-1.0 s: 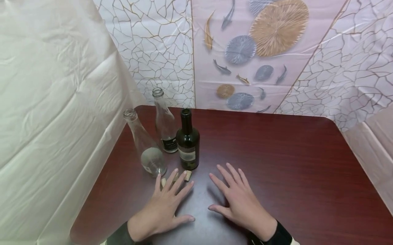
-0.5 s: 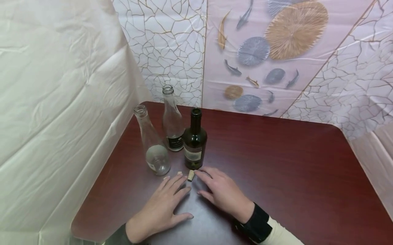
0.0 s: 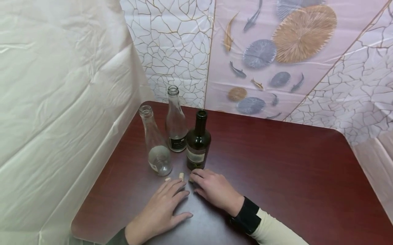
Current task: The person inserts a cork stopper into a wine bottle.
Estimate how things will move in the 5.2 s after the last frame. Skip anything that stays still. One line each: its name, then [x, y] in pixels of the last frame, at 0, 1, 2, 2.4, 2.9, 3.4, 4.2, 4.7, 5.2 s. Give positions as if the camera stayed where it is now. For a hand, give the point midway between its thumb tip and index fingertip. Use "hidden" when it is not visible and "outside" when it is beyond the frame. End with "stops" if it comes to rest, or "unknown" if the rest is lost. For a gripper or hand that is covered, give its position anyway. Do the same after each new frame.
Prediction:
left hand: [194, 202] [193, 198] [194, 181] [197, 182] [197, 181] [194, 180] [198, 181] [197, 178] [197, 178]
right hand: [196, 182] [196, 181] [194, 183] [193, 183] [192, 182] [195, 179] [200, 176] stops

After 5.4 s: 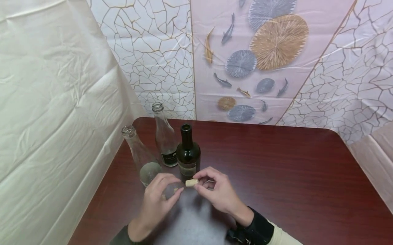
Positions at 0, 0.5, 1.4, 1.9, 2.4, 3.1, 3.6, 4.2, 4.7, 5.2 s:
beige cork stopper: [192, 182] [207, 174] [208, 172] [206, 163] [203, 154] [200, 137] [195, 127] [187, 121] [182, 123] [181, 125]
left hand: [185, 184] [186, 147] [194, 136] stops
right hand: [198, 181] [213, 173] [214, 170] [211, 161] [208, 151] [203, 134] [197, 123] [189, 115] [183, 117] [182, 120]

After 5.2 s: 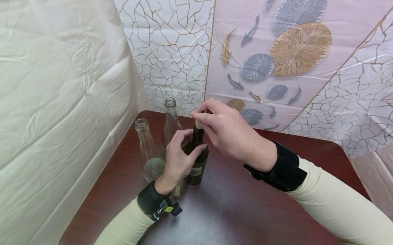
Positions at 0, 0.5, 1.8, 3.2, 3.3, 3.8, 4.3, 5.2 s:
dark green wine bottle: [196, 159] [196, 159] [197, 159] [197, 159] [197, 159] [197, 158] [197, 158] [211, 153]
beige cork stopper: [198, 124] [198, 125] [200, 122] [200, 125] [200, 124] [200, 124] [203, 121] [218, 118]
left hand: [205, 138] [205, 138] [205, 138] [205, 138] [205, 138] [205, 138] [206, 138] [221, 135]
right hand: [200, 119] [201, 120] [199, 118] [204, 122] [205, 122] [205, 123] [208, 108] [238, 170]

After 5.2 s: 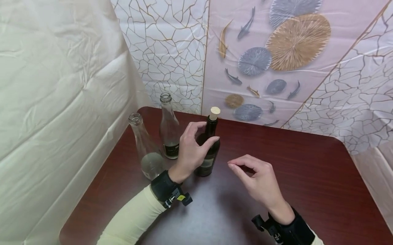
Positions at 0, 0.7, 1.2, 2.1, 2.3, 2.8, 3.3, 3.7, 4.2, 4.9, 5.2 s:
dark green wine bottle: [208, 149] [226, 147] [227, 147] [225, 145] stops
beige cork stopper: [214, 114] [238, 112] stops
beige cork stopper: [174, 185] [174, 185] [174, 185] [174, 185] [174, 185] [174, 185] [174, 185] [173, 184] [173, 185] [188, 172] [193, 170]
left hand: [217, 131] [236, 129] [237, 133] [189, 176] [187, 179] [181, 180] [177, 181] [177, 180] [177, 180] [184, 175] [190, 172]
right hand: [233, 165] [235, 173] [231, 174] [220, 180] [219, 181] [209, 178] [183, 181] [176, 185] [176, 185] [192, 170] [197, 167]

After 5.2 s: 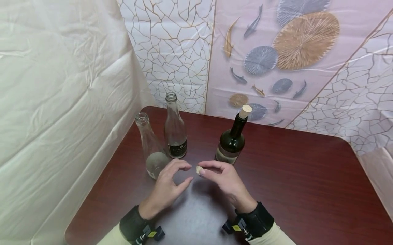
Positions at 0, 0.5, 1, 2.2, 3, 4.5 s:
beige cork stopper: [200, 170] [201, 172] [200, 172] [196, 176] stops
left hand: [195, 172] [203, 171] [202, 171] [201, 176] [188, 171] [156, 136]
right hand: [202, 167] [204, 168] [206, 166] [202, 175] stops

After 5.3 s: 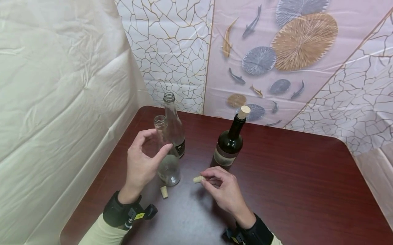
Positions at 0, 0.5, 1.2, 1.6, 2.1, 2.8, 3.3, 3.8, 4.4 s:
clear glass bottle with pale label: [166, 155] [175, 157] [185, 156] [190, 156] [197, 156] [201, 156] stops
beige cork stopper: [199, 180] [200, 180] [203, 180] [203, 181] [204, 182] [205, 184] [210, 182] [215, 169] [219, 150]
left hand: [169, 139] [179, 140] [191, 142] [196, 141] [203, 142] [209, 142] stops
right hand: [204, 177] [206, 178] [208, 178] [209, 179] [210, 180] [211, 183] [214, 178] [218, 166] [221, 148]

